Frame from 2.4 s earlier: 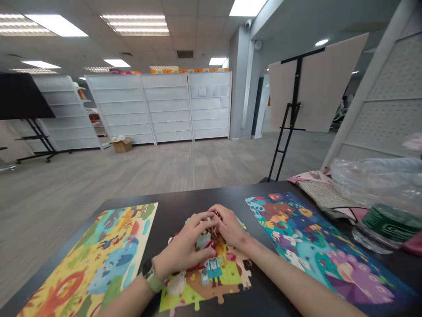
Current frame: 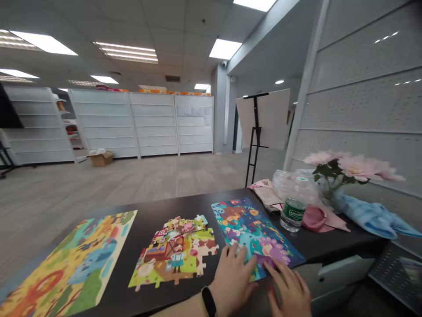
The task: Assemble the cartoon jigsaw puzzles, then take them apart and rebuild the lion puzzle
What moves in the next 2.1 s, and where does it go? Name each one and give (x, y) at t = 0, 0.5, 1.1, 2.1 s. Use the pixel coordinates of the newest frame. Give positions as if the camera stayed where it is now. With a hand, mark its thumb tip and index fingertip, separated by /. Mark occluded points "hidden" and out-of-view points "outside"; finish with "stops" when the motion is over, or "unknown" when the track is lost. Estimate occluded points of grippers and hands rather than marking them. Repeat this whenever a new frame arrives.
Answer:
farm cartoon jigsaw puzzle: (177, 251) (177, 251) (177, 251) (180, 236)
left hand: (261, 289)/(259, 257) (247, 270)/(253, 259) (221, 240)/(223, 245) (178, 258)/(180, 237)
right hand: (270, 283)/(263, 263) (261, 273)/(250, 261) (224, 250)/(220, 240) (239, 283)/(228, 258)

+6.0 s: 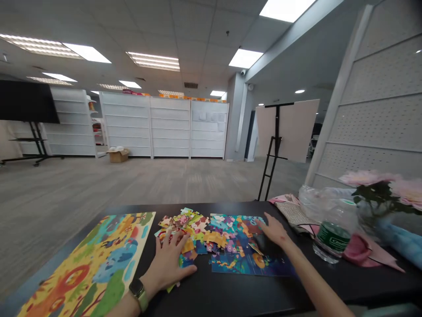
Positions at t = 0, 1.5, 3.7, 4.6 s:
dark blue animal jigsaw puzzle: (243, 244) (238, 247) (238, 244) (234, 243)
right hand: (257, 221)/(261, 215) (238, 216)/(240, 214) (246, 233)/(244, 224) (226, 228)/(221, 225)

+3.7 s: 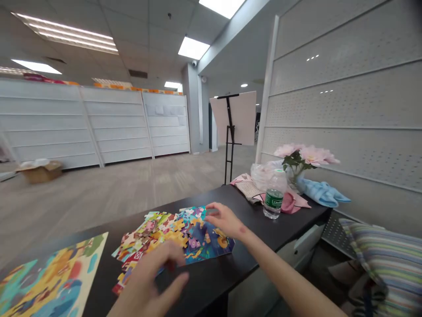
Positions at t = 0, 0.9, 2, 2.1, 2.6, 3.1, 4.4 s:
farm cartoon jigsaw puzzle: (148, 240) (144, 241) (144, 252) (145, 249) (147, 242) (146, 247) (149, 255)
dark blue animal jigsaw puzzle: (204, 234) (201, 233) (194, 233) (193, 232) (197, 231) (193, 229) (197, 228)
right hand: (210, 221)/(209, 213) (194, 222)/(190, 220) (181, 232)/(176, 224) (175, 247)/(166, 230) (184, 238)/(179, 227) (178, 234)/(172, 223) (181, 246)/(175, 236)

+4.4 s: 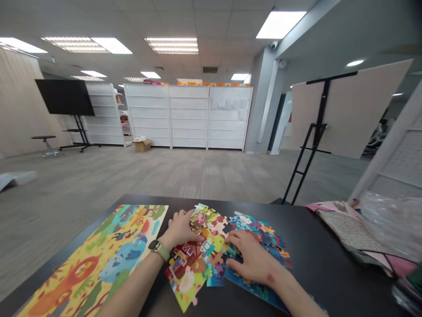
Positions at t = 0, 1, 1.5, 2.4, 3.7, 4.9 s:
dark blue animal jigsaw puzzle: (257, 255) (260, 270) (260, 261) (281, 266) (285, 266) (276, 284)
left hand: (201, 241)/(196, 211) (189, 218)/(189, 201) (221, 233)/(222, 221) (194, 296)/(199, 236) (207, 276)/(198, 224) outside
right hand: (231, 263)/(224, 245) (246, 241)/(240, 226) (226, 251)/(228, 228) (243, 247)/(247, 228) unknown

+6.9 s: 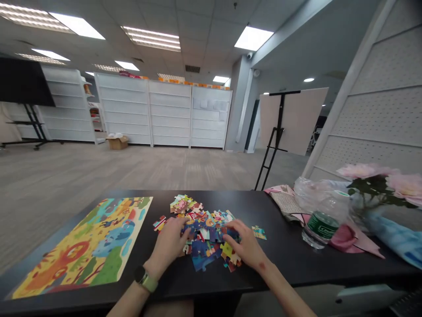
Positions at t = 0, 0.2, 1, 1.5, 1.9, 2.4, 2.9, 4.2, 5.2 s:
dark blue animal jigsaw puzzle: (212, 240) (211, 237) (215, 236) (218, 236) (218, 236) (213, 226) (202, 234) (203, 232) (215, 245)
left hand: (190, 227)/(192, 220) (193, 257)/(195, 238) (198, 247)/(190, 229) (217, 235)/(201, 211) (212, 228)/(196, 213) (191, 210)/(193, 210) (183, 211)/(184, 210) (184, 208)/(187, 209) (253, 291)/(239, 245)
right hand: (228, 233)/(224, 229) (224, 255)/(224, 229) (225, 259)/(227, 231) (219, 253)/(224, 228) (214, 248)/(217, 224) (199, 230)/(201, 211) (223, 212)/(218, 209) (211, 207)/(205, 200) (247, 235)/(240, 228)

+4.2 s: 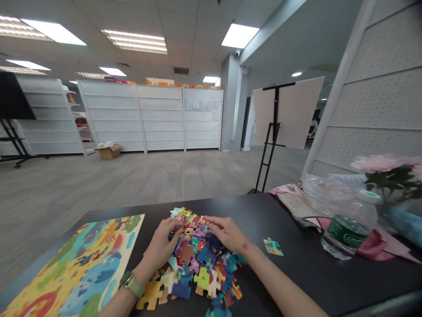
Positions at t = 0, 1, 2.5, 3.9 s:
farm cartoon jigsaw puzzle: (187, 233) (177, 250) (177, 250) (177, 246)
dark blue animal jigsaw puzzle: (208, 260) (223, 274) (210, 266) (201, 281)
left hand: (181, 228)/(185, 228) outside/(254, 273) (245, 284)/(248, 293) outside
right hand: (214, 223)/(206, 215) (260, 254)/(250, 244) (207, 226)/(207, 223) (207, 260)/(195, 246)

